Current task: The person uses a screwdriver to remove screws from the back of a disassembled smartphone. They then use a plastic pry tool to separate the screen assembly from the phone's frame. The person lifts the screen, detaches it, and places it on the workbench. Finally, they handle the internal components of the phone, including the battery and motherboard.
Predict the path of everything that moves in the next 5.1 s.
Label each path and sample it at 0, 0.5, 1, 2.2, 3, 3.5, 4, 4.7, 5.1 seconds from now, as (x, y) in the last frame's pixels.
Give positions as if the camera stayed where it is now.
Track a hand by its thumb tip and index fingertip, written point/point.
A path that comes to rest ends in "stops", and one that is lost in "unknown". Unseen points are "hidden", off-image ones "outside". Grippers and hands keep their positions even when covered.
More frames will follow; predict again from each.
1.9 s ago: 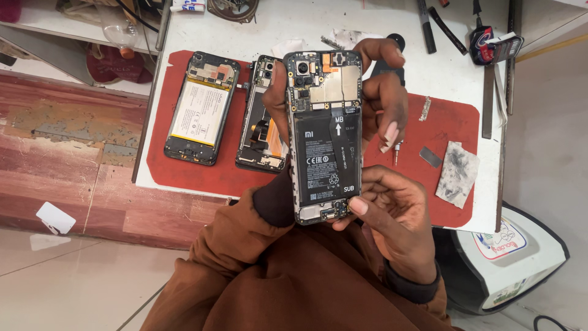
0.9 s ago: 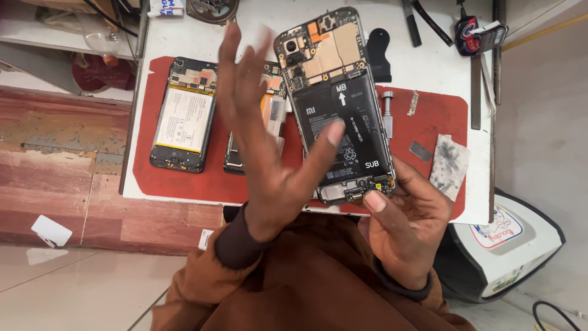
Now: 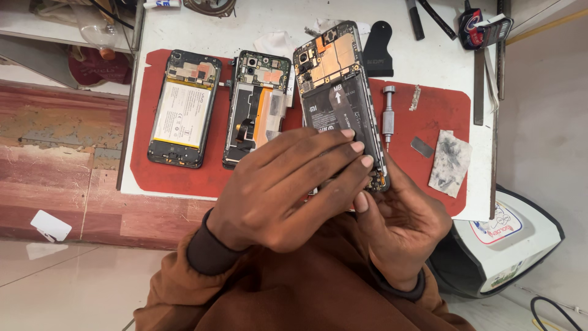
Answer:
opened Mi smartphone with black battery: (340, 112) (328, 114) (311, 126) (296, 150) (294, 161) (299, 172) (301, 172) (298, 182) (298, 191)
small charging-port circuit board: (375, 182) (375, 188) (370, 178) (356, 173) (361, 144) (355, 146) (350, 148) (352, 155) hidden
left hand: (360, 191)/(362, 161) (352, 188)/(358, 165) (351, 172)/(365, 148) (347, 197)/(352, 146) (367, 176)/(350, 110) (342, 143)/(349, 105) (354, 173)/(338, 115) (346, 164)/(330, 117) (326, 161)/(336, 138)
right hand: (362, 187)/(383, 150) (363, 196)/(381, 159) (375, 190)/(367, 157) (369, 183)/(359, 155) (357, 192)/(374, 137) (357, 191)/(373, 140) (362, 189)/(368, 147) (353, 189)/(364, 147) (359, 188)/(358, 149)

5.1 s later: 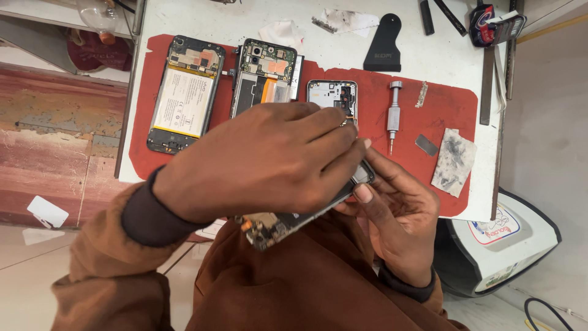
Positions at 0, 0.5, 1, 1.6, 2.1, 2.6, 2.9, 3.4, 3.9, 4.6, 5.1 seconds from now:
opened Mi smartphone with black battery: (301, 188) (297, 204) (302, 200) (300, 205) (315, 192) (310, 188) (307, 188) (307, 200) (316, 190) (345, 194) (353, 199)
small charging-port circuit board: hidden hidden hidden (331, 162) (348, 158) (350, 162) (337, 150) hidden hidden (356, 180) (347, 199)
left hand: (332, 159)/(344, 135) (322, 158)/(299, 152) (323, 185)/(325, 150) (318, 197)/(330, 167) (346, 165)/(323, 148) (351, 183)/(347, 147) (357, 196)/(354, 156) (308, 188)/(341, 159) (316, 177)/(347, 142) (343, 185)/(349, 167) (339, 185)/(344, 175)
right hand: (364, 187)/(364, 147) (361, 187)/(354, 151) (362, 192)/(360, 157) (361, 202)/(365, 169) (372, 194)/(375, 162) (366, 194)/(371, 162) (363, 196)/(369, 164) (353, 196)/(354, 169) (365, 186)/(369, 161) (412, 184)/(412, 159) (426, 201)/(427, 173)

